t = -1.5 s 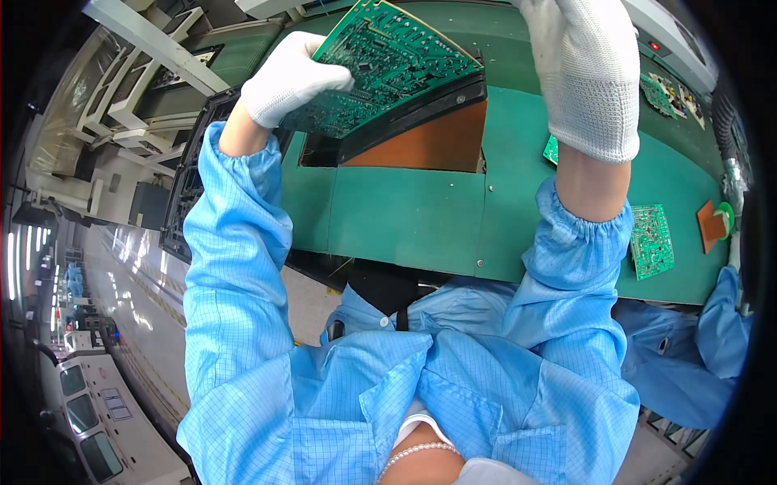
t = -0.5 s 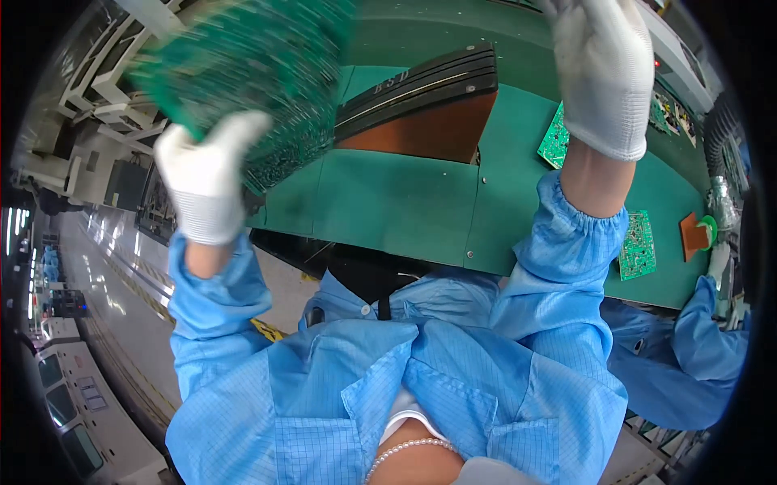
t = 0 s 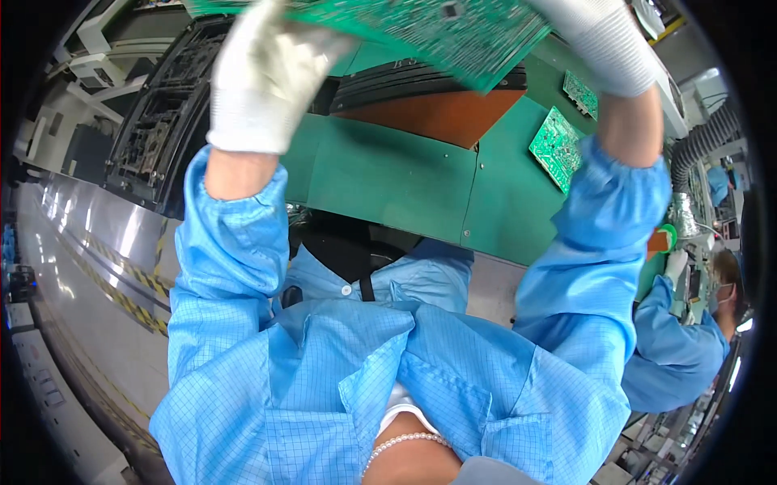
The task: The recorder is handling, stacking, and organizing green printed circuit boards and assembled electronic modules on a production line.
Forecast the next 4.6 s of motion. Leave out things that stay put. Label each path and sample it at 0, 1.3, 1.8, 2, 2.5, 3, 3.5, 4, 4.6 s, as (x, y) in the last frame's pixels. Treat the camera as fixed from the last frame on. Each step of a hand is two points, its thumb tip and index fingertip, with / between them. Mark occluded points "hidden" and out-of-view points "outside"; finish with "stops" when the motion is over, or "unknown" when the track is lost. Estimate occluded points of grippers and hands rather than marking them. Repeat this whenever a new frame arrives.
green circuit board: (455, 30) (448, 28) (457, 23) (458, 28) (452, 29) (455, 82) (542, 12) (498, 42) (532, 58)
green circuit board: (273, 7) (342, 47) (351, 40) (347, 45) (344, 47) (318, 106) (361, 2) (329, 39) (360, 36)
left hand: (273, 19)/(306, 12) (343, 160)/(351, 145) (343, 161)/(351, 145) (343, 160)/(351, 144) (345, 160)/(353, 144) (325, 190)/(338, 177) outside (314, 34)/(320, 30) (322, 28)/(342, 26)
right hand: outside (434, 4)/outside outside (446, 1)/outside (444, 6)/outside (536, 109)/(519, 66) outside (524, 29)/(518, 42) outside

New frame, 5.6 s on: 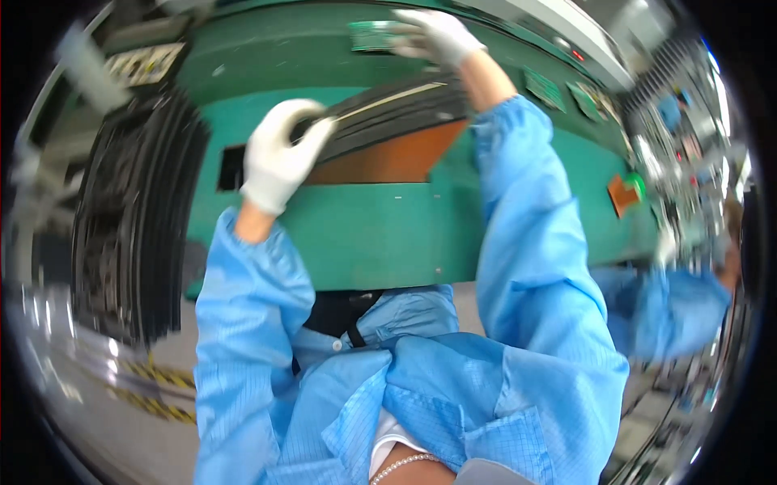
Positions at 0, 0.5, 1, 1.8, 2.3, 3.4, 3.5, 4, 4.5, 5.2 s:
black board carrier tray: (141, 67) (141, 67) (141, 67) (141, 67) (141, 67) (127, 81) (154, 75) (174, 66) (250, 18) (101, 214)
green circuit board: (124, 70) (124, 70) (124, 70) (124, 70) (124, 70) (103, 89) (133, 80) (151, 71) (129, 110) (90, 254)
green circuit board: (157, 62) (157, 62) (157, 62) (157, 62) (157, 62) (149, 71) (177, 67) (202, 56) (182, 73) (113, 153)
left hand: (326, 126)/(316, 115) (302, 130)/(298, 128) (311, 136)/(314, 102) (294, 134)/(298, 109) (332, 139)/(324, 113) (146, 116)/(144, 127) (137, 109)/(134, 119) (240, 64)/(212, 66) (182, 21)/(218, 18) (37, 308)/(39, 304)
right hand: (392, 15)/(386, 27) (357, 70)/(370, 60) (360, 104)/(369, 84) (364, 122)/(368, 104) (367, 91)/(389, 69) (361, 104)/(371, 94) (365, 107)/(368, 95) (367, 101)/(371, 93) (346, 94)/(371, 84) (355, 89)/(384, 76)

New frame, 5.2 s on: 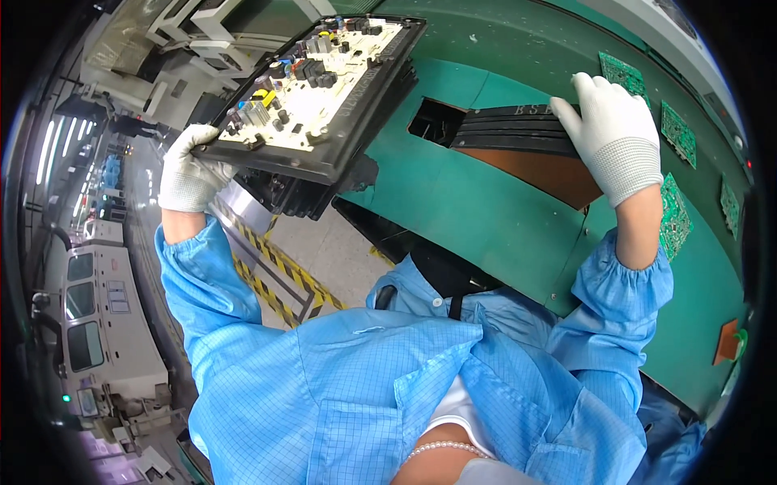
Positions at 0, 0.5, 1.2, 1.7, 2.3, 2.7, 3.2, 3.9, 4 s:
black board carrier tray: (313, 92) (300, 87) (295, 109) (310, 102) stops
green circuit board: (285, 115) (264, 111) (260, 134) stops
green circuit board: (344, 55) (329, 51) (319, 66) (325, 65) stops
left hand: (204, 131)/(208, 129) (201, 124)/(211, 119) (206, 145)/(216, 142) (207, 141)/(203, 139) (286, 188)/(254, 160) (288, 189)/(259, 168) (266, 182)/(240, 163) (223, 119)/(223, 112) (235, 102)/(235, 95)
right hand: (559, 99)/(585, 99) (560, 99)/(586, 100) (561, 100)/(587, 95) (567, 96)/(590, 85) stops

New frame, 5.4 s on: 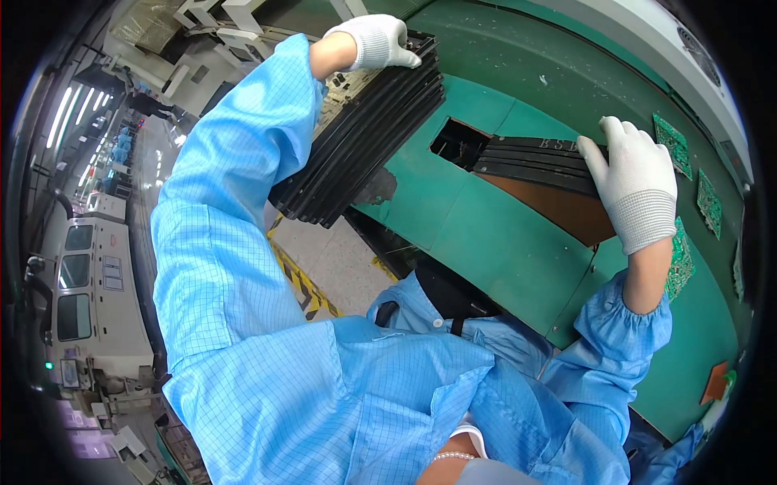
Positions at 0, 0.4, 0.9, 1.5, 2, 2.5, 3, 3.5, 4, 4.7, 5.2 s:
green circuit board: (325, 116) (325, 116) (325, 116) (325, 116) (325, 116) (294, 133) (286, 104) (389, 237) (412, 204) (432, 198) (432, 201)
green circuit board: (358, 79) (358, 79) (358, 79) (358, 79) (358, 79) (359, 63) (306, 21) (348, 66) (400, 72) (407, 79) (416, 91)
left hand: (415, 62)/(393, 42) (391, 9)/outside (391, 31)/(385, 25) (345, 31)/(345, 21) (329, 28)/(322, 25) (331, 76)/(316, 68) (286, 22)/(282, 18) (334, 140)/(375, 120) (373, 126)/(395, 114) (321, 87)/(400, 83) (401, 136)/(420, 115)
right hand: (585, 139)/(611, 137) (584, 139)/(610, 137) (586, 140)/(610, 140) (586, 141)/(611, 138) (583, 139)/(609, 135) (586, 138)/(611, 140) (586, 137)/(611, 141) (475, 201)/(477, 168) (455, 196)/(445, 189) (467, 181)/(467, 180) (467, 190)/(472, 183)

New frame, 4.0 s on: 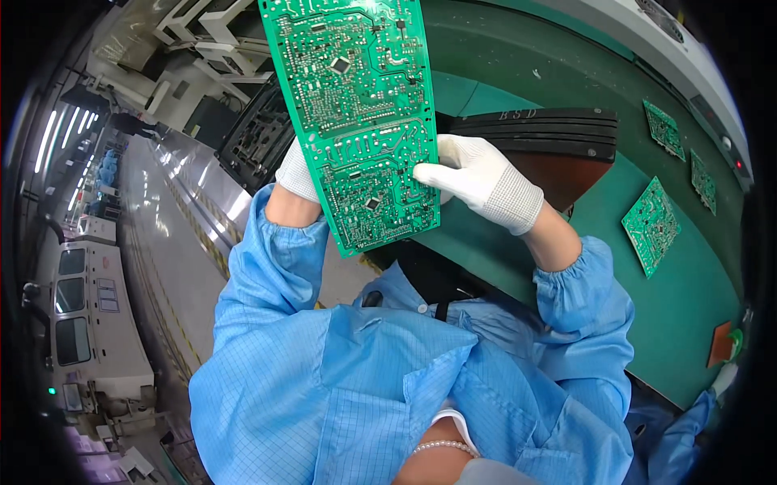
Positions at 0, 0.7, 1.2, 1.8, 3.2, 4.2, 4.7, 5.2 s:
green circuit board: (376, 184) (378, 178) (384, 182) (387, 184) (420, 187) (467, 166) (474, 153) (516, 188)
green circuit board: (352, 63) (344, 74) (360, 84) (365, 85) (443, 81) (536, 138) (538, 131) (541, 178)
left hand: (336, 117)/(356, 104) (285, 85)/(358, 76) (359, 121)/(377, 101) (357, 134)/(373, 115) (396, 136)/(407, 110) (448, 121)/(468, 102) (455, 117)/(473, 103) (445, 173)/(481, 150)
right hand: (414, 170)/(408, 168) (428, 158)/(430, 160) (430, 168)/(437, 163) (429, 170)/(437, 168) (569, 88)/(592, 74) (645, 113)/(645, 90) (634, 104)/(639, 102) (635, 95)/(642, 101)

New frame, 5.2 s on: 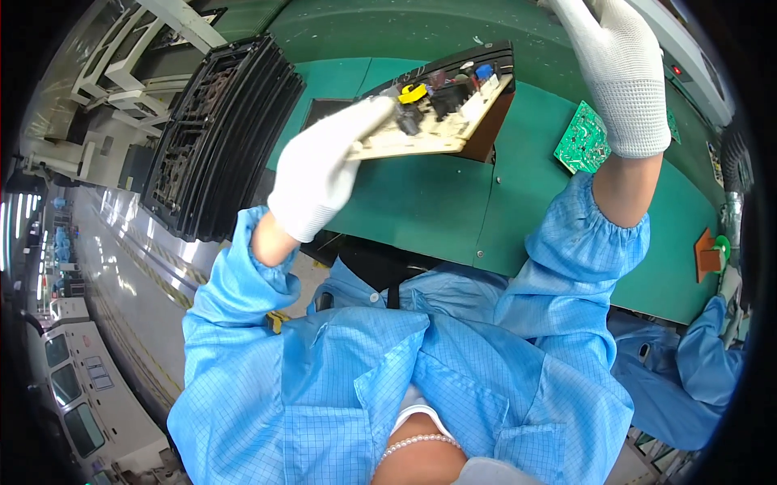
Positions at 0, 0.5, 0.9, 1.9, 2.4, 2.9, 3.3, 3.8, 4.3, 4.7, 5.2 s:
green circuit board: (419, 125) (258, 133) (194, 139) (231, 101) (151, 194) (504, 74) outside (511, 30) (442, 25) stops
green circuit board: (449, 103) (196, 85) (329, 71) (346, 68) (307, 98) (373, 46) (373, 19) (360, 50) (368, 50) (404, 29) (411, 17)
thin circuit board edge strip: hidden hidden hidden hidden hidden hidden (424, 79) (424, 79) (424, 79) (424, 79) (440, 76)
left hand: (348, 142)/(381, 103) (262, 83)/(251, 57) (350, 151)/(363, 130) (364, 188)/(372, 165) (358, 188)/(365, 165) (308, 147)/(302, 110) outside (336, 48)/(342, 41) (341, 53)/(348, 45) (324, 45)/(351, 49) (401, 70)/(402, 67)
right hand: outside (351, 52)/(368, 17) outside outside (416, 42)/(388, 20) (621, 69)/(584, 1) outside (555, 26)/(561, 32) (462, 2)/(465, 15) (443, 10)/(441, 18) (425, 23)/(430, 35)

